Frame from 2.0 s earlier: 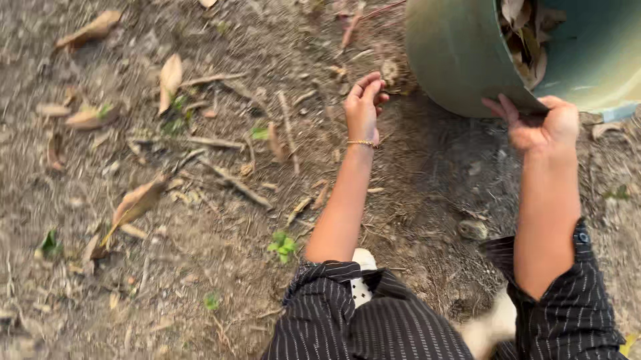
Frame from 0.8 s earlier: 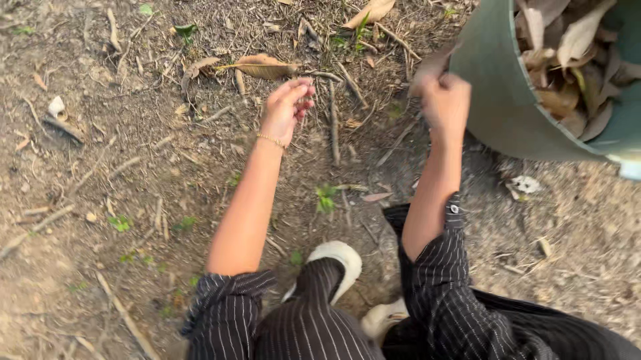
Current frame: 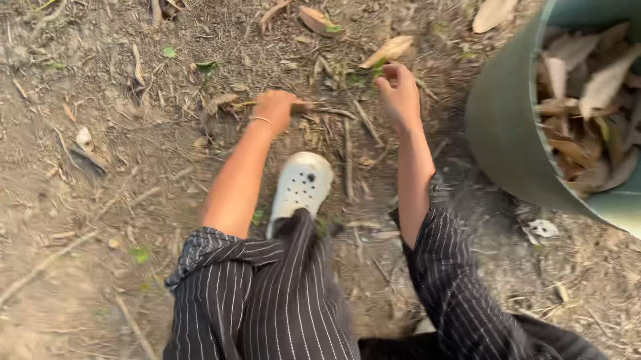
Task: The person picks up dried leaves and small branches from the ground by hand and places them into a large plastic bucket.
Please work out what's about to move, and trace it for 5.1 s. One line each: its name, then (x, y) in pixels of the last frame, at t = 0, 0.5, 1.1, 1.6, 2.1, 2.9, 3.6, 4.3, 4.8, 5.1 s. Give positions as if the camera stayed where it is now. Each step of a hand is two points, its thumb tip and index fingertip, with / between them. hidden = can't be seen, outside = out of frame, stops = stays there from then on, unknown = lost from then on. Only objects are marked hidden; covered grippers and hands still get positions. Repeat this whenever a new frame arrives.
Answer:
large green plastic bucket: (566, 115) (566, 115) (566, 115) (566, 115) (566, 115) (566, 115) (566, 115) outside outside outside
orange-brown leaf with long stem: (298, 106) (309, 71) (318, 4) outside hidden hidden (561, 92) (561, 92) hidden hidden
pale tan pointed leaf: (388, 51) (401, 43) (454, 9) outside hidden hidden hidden hidden hidden hidden
ribbed tan leaf: (319, 21) (319, 21) (319, 21) (319, 21) (319, 21) (334, 19) outside hidden hidden hidden
narrow curved brown leaf: (272, 14) (272, 14) (272, 14) (272, 14) (272, 14) outside outside hidden hidden hidden
left hand: (283, 110)/(298, 103) (297, 82)/(295, 77) (314, 18)/(309, 11) outside unknown
right hand: (381, 70)/(384, 62) (371, 84)/(368, 63) (431, 52)/(441, 43) (459, 54)/(478, 44) (406, 53)/(411, 47) (348, 45)/(356, 41) outside outside outside (535, 9)/(542, 20)

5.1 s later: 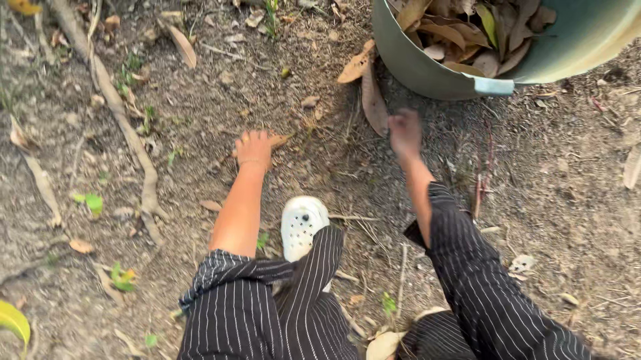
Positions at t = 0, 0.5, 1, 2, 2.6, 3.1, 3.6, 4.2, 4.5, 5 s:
large green plastic bucket: (491, 40) (491, 40) (491, 40) (491, 40) (491, 40) (491, 40) (491, 40) (491, 40) (491, 40) outside
long folded golden-brown leaf: (274, 141) (288, 75) (331, 56) outside hidden hidden hidden hidden hidden hidden
long pinkish-tan leaf: (374, 103) (362, 85) (442, 24) hidden hidden hidden hidden hidden hidden hidden
ragged pale orange leaf: (356, 66) (356, 66) (358, 61) outside hidden hidden hidden hidden hidden hidden
slender pinkish-brown leaf: (182, 46) (182, 46) (182, 46) (182, 46) (182, 46) (182, 46) (186, 45) outside outside hidden
left hand: (266, 154)/(263, 135) (295, 106)/(291, 99) (342, 78)/(342, 84) outside outside (210, 57)/(194, 42) (214, 61)/(201, 54) outside outside outside
right hand: (395, 111)/(406, 108) (373, 111)/(379, 104) (452, 56)/(442, 44) (449, 83)/(442, 76) (353, 66)/(357, 53) (266, 32)/(261, 11) (248, 26)/(247, 8) outside outside (424, 32)/(410, 14)

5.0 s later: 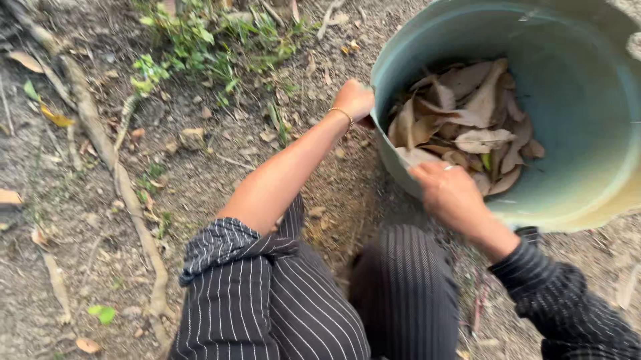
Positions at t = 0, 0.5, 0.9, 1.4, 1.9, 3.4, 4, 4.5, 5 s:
large green plastic bucket: (506, 115) (424, 21) (373, 11) stops
large pale ribbed leaf: (417, 66) (417, 66) (417, 66) (446, 60) (403, 23) hidden hidden hidden hidden
small grey-brown leaf: hidden hidden (345, 22) outside hidden hidden hidden hidden hidden
small dark green piece of plant debris: hidden hidden hidden hidden hidden (273, 109) (281, 114) outside hidden
left hand: (374, 96)/(364, 101) (334, 14)/(340, 9) (314, 93)/(321, 84) (331, 2)/outside (335, 2)/(326, 12) (261, 90)/(265, 88) (276, 118)/(281, 108) outside unknown
right hand: (423, 190)/(410, 173) (430, 40)/(424, 14) (356, 107)/(359, 90) (419, 100)/(432, 86) (449, 96)/(445, 99) (273, 135)/(271, 130) (286, 125)/(283, 104) (356, 4)/outside (456, 118)/(459, 112)

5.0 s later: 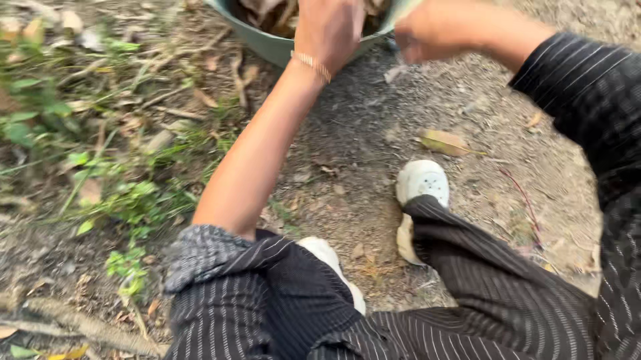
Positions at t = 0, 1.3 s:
large green plastic bucket: (295, 25) outside
right hand: (420, 87)/(417, 78) outside

